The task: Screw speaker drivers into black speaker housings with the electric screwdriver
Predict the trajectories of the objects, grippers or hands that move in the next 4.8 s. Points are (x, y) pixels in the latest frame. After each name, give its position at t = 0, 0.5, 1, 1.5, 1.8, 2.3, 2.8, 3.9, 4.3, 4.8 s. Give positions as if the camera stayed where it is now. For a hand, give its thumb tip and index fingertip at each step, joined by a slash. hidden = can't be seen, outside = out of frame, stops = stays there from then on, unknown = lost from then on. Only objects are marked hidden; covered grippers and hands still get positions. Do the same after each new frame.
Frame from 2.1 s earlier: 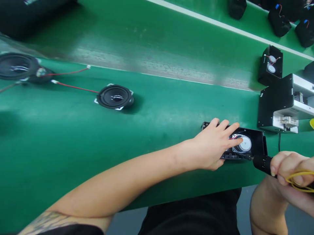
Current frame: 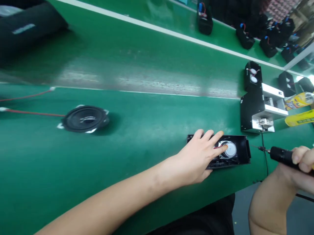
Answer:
black electric screwdriver with yellow cord: (292, 159) outside outside outside outside (310, 151) hidden (253, 182) (253, 181) (290, 174)
left hand: (212, 171)/(227, 147) (207, 177)/(220, 149) (198, 171)/(212, 150) (194, 165)/(210, 151) (193, 164)/(209, 151) (195, 167)/(212, 152) (201, 172)/(214, 154) (202, 172)/(214, 155) (203, 171)/(213, 156) (197, 171)/(212, 153)
right hand: outside outside outside outside outside/(312, 112) outside unknown

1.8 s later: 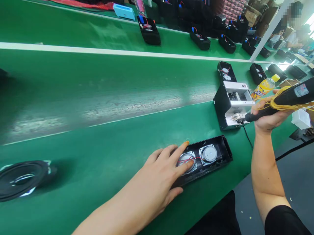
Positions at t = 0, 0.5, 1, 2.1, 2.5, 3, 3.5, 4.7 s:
black electric screwdriver with yellow cord: (282, 104) (274, 134) hidden (221, 188) (226, 185) (258, 164) (283, 107) (280, 104)
black speaker housing with two drivers: (198, 160) (199, 161) (201, 161) (203, 162) (204, 162) (199, 163) stops
left hand: (177, 183)/(191, 164) (178, 187)/(193, 164) (184, 191)/(195, 165) (185, 189)/(196, 166) (185, 189)/(195, 168) (180, 191)/(194, 164) (174, 188)/(192, 163) (166, 190)/(189, 159)
right hand: (292, 106)/(269, 97) outside/(294, 122) unknown

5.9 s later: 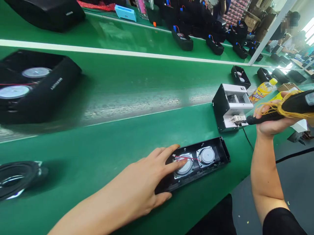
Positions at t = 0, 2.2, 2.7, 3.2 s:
black electric screwdriver with yellow cord: (284, 111) (181, 194) (177, 196) (170, 204)
left hand: (161, 190)/(186, 160) (178, 203)/(192, 165) stops
right hand: (304, 112)/(274, 105) (201, 211)/(197, 177) (197, 197)/(181, 179) (185, 211)/(170, 185)

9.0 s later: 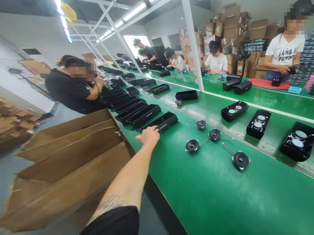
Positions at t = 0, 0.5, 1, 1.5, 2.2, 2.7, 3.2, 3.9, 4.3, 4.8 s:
black speaker housing: (161, 124) (188, 157) outside outside outside stops
round speaker driver with red wire: (241, 161) (240, 159) (308, 180) outside outside outside outside outside outside outside
round speaker driver with red wire: (214, 134) (214, 134) (214, 134) (214, 134) (218, 132) (241, 180) (243, 175) outside outside outside
left hand: (161, 129)/(156, 126) (167, 175)/(175, 168) outside outside (224, 135)/(223, 129) (247, 173)/(240, 177) (245, 177)/(242, 169) outside outside outside

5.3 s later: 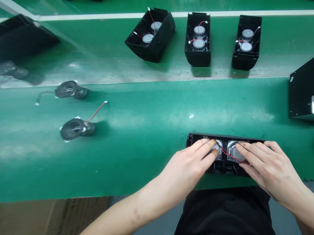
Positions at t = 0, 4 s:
left hand: (205, 159)/(219, 153) (237, 168)/(240, 144)

